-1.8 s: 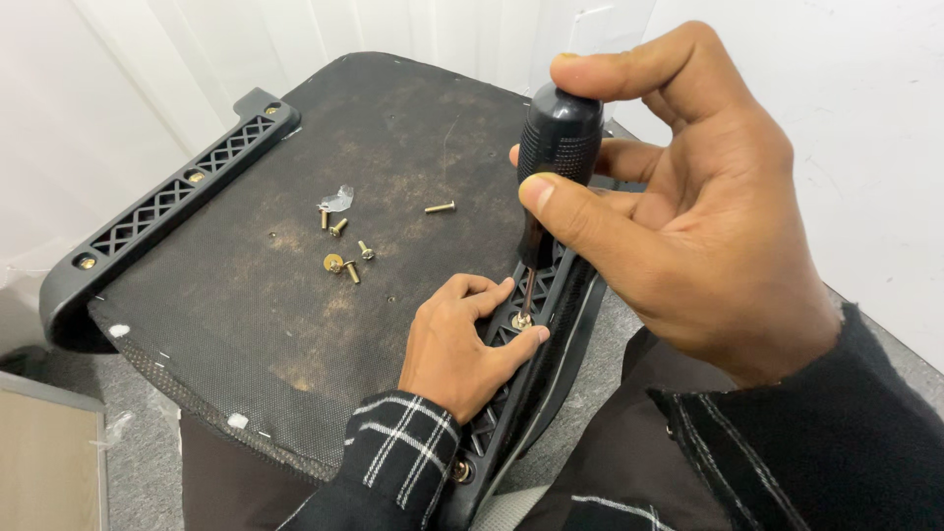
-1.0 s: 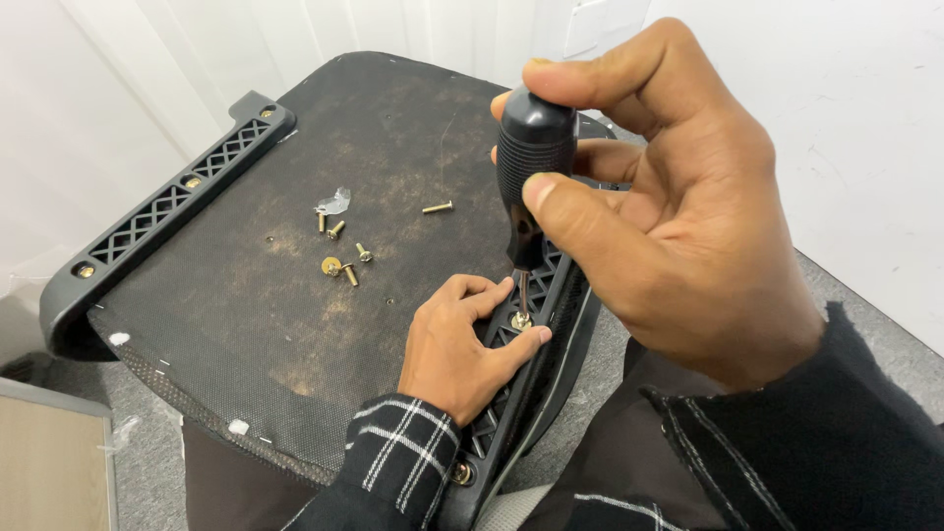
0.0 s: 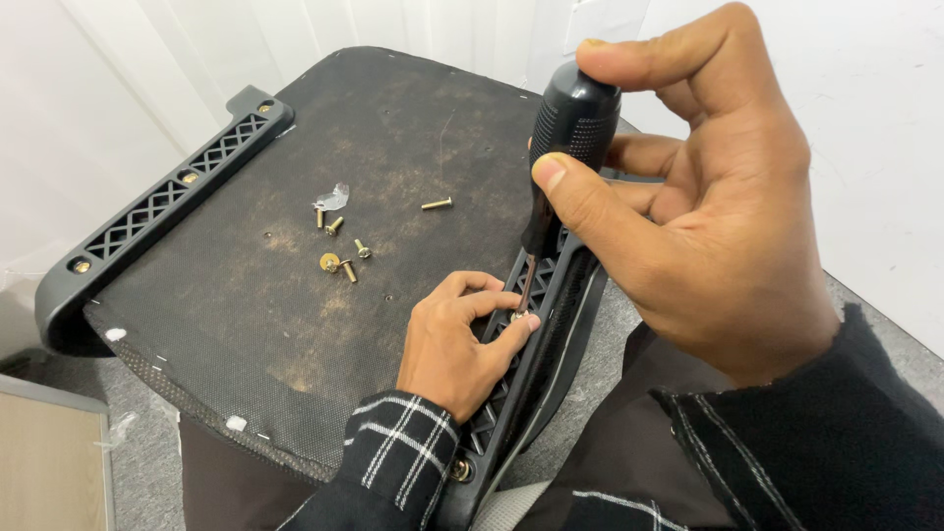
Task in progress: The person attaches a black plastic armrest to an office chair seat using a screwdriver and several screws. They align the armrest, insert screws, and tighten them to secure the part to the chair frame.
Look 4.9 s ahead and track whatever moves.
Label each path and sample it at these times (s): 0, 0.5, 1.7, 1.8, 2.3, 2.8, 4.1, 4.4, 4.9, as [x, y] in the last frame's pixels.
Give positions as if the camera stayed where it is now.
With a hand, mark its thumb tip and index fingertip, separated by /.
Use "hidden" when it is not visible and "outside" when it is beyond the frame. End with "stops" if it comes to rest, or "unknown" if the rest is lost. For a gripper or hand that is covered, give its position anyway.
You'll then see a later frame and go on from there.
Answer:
left hand: [529, 321]/[517, 304] [540, 331]/[510, 285] [544, 335]/[507, 285] [544, 336]/[508, 289] [529, 321]/[506, 288] [527, 322]/[507, 284] [537, 327]/[510, 282] [518, 319]/[510, 282] [516, 318]/[521, 301]
right hand: [558, 162]/[600, 67] [563, 158]/[586, 59] [583, 158]/[559, 44] [576, 166]/[568, 48] [586, 160]/[571, 51] [579, 165]/[575, 59] [593, 171]/[581, 57] [586, 157]/[577, 52] [591, 154]/[582, 40]

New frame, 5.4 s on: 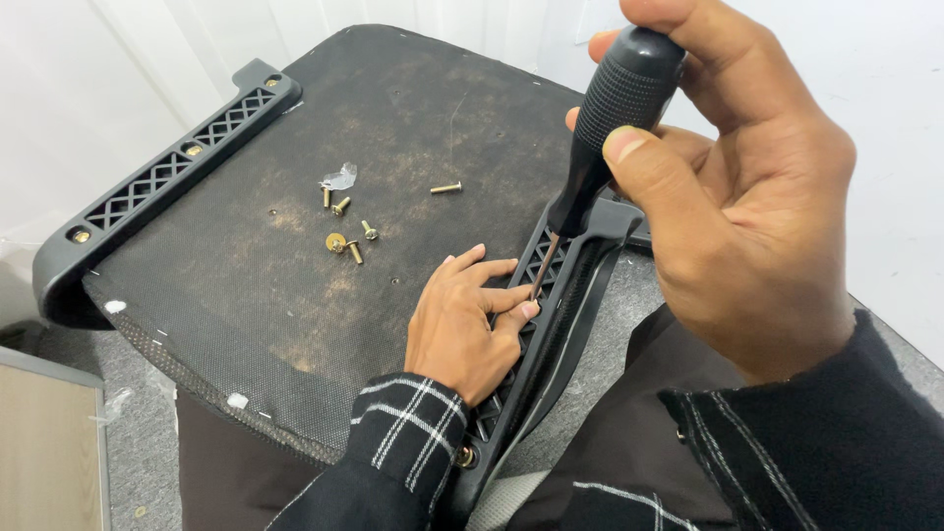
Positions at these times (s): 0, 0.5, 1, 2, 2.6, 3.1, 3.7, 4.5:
black-handled screwdriver: [594, 153] [591, 149] [593, 163] [577, 162] [573, 161] [551, 168] [566, 168] [584, 170]
left hand: [528, 306]/[532, 291] [526, 306]/[532, 290] [554, 320]/[513, 258] stops
right hand: [627, 127]/[627, 5] [622, 122]/outside [586, 135]/[615, 43] [609, 140]/[613, 33] [606, 128]/[602, 16] [572, 144]/[565, 38] [597, 140]/[594, 50] [613, 138]/[642, 57]

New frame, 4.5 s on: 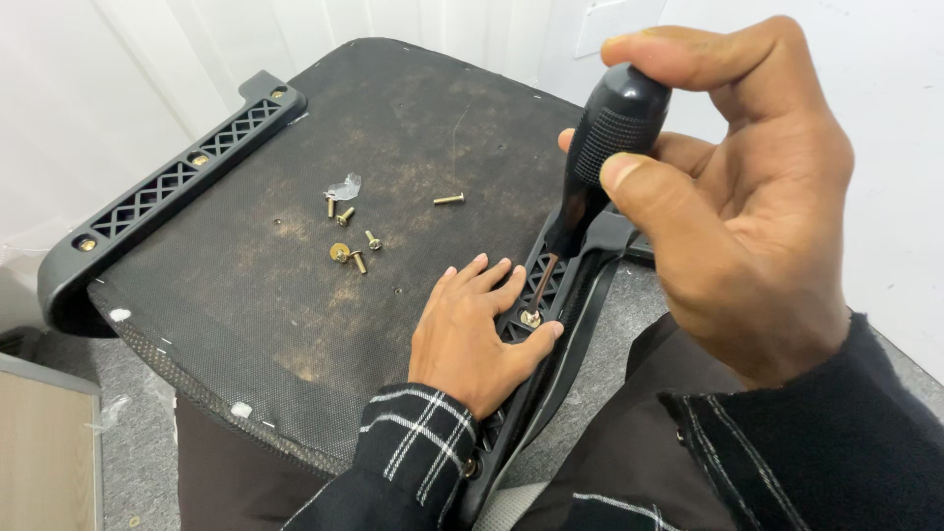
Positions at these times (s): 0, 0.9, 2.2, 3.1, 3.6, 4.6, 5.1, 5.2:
black-handled screwdriver: [588, 181] [566, 188] [580, 180] [577, 176] [579, 180] [581, 182] [563, 184] [560, 184]
left hand: [554, 329]/[515, 270] [556, 329]/[516, 271] [542, 324]/[532, 313] [544, 318]/[533, 307] [562, 338]/[507, 262] stops
right hand: [616, 151]/[644, 75] [560, 169]/[612, 82] [601, 158]/[633, 62] [584, 156]/[626, 48] [576, 165]/[603, 55] [587, 146]/[608, 69] [569, 156]/[577, 66] [587, 147]/[570, 52]

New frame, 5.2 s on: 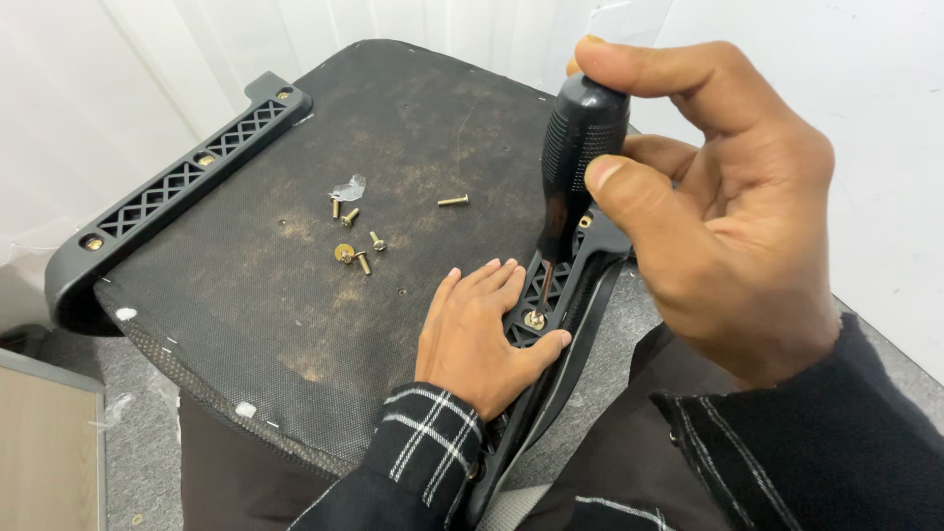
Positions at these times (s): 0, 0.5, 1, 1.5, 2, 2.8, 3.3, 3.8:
black-handled screwdriver: [568, 189] [588, 188] [587, 195] [596, 198] [586, 191] [583, 190] [588, 187] [597, 193]
right hand: [595, 153]/[579, 59] [605, 155]/[624, 74] [572, 172]/[618, 78] [585, 175]/[644, 102] [579, 167]/[618, 89] [608, 158]/[602, 64] [609, 155]/[603, 56] [592, 167]/[628, 86]

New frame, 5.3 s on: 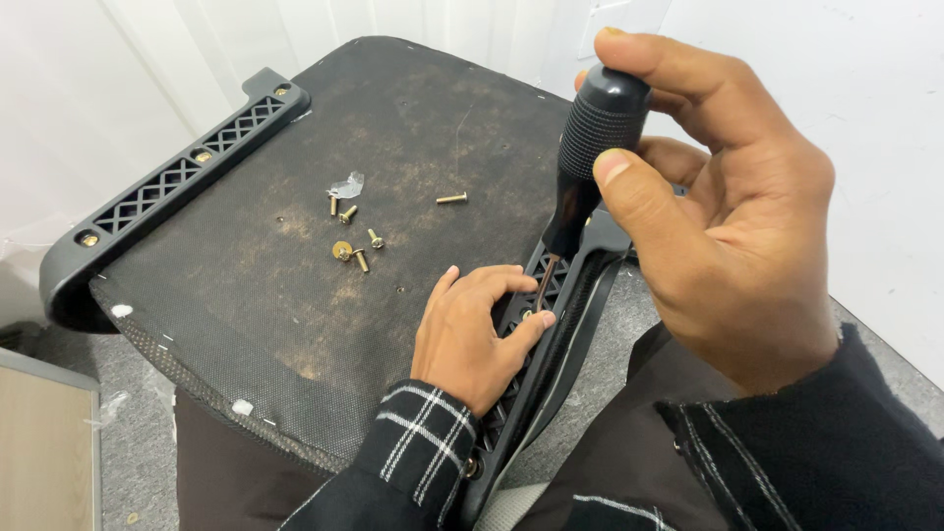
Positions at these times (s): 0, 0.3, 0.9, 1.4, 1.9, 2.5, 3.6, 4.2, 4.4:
black-handled screwdriver: [581, 181] [580, 185] [587, 183] [605, 176] [597, 175] [588, 186] [582, 191] [583, 186] [582, 181]
left hand: [548, 315]/[530, 288] [568, 338]/[505, 263] [563, 342]/[510, 276] [549, 318]/[521, 312] [542, 314]/[523, 318] [556, 326]/[490, 255] [562, 326]/[494, 264] stops
right hand: [612, 159]/[609, 54] [590, 168]/[607, 67] [587, 165]/[611, 59] [608, 149]/[659, 46] [600, 150]/[654, 54] [581, 163]/[626, 70] [595, 168]/[614, 78] [601, 163]/[609, 73] [589, 167]/[607, 65]

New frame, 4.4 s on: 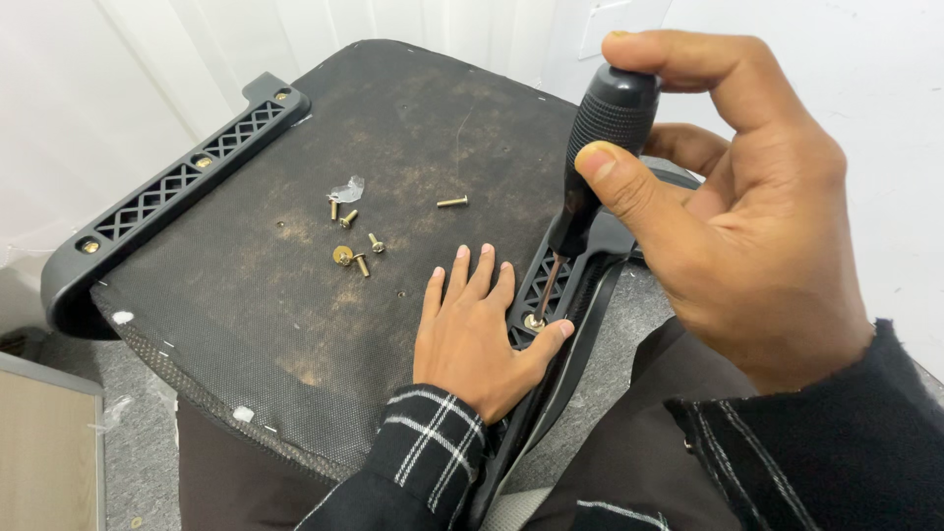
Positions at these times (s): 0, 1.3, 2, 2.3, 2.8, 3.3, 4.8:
right hand: [595, 167]/[614, 65] [621, 182]/[628, 66] [622, 186]/[629, 79] [605, 188]/[626, 67] [601, 172]/[604, 56] [599, 182]/[606, 79] [616, 178]/[616, 59]

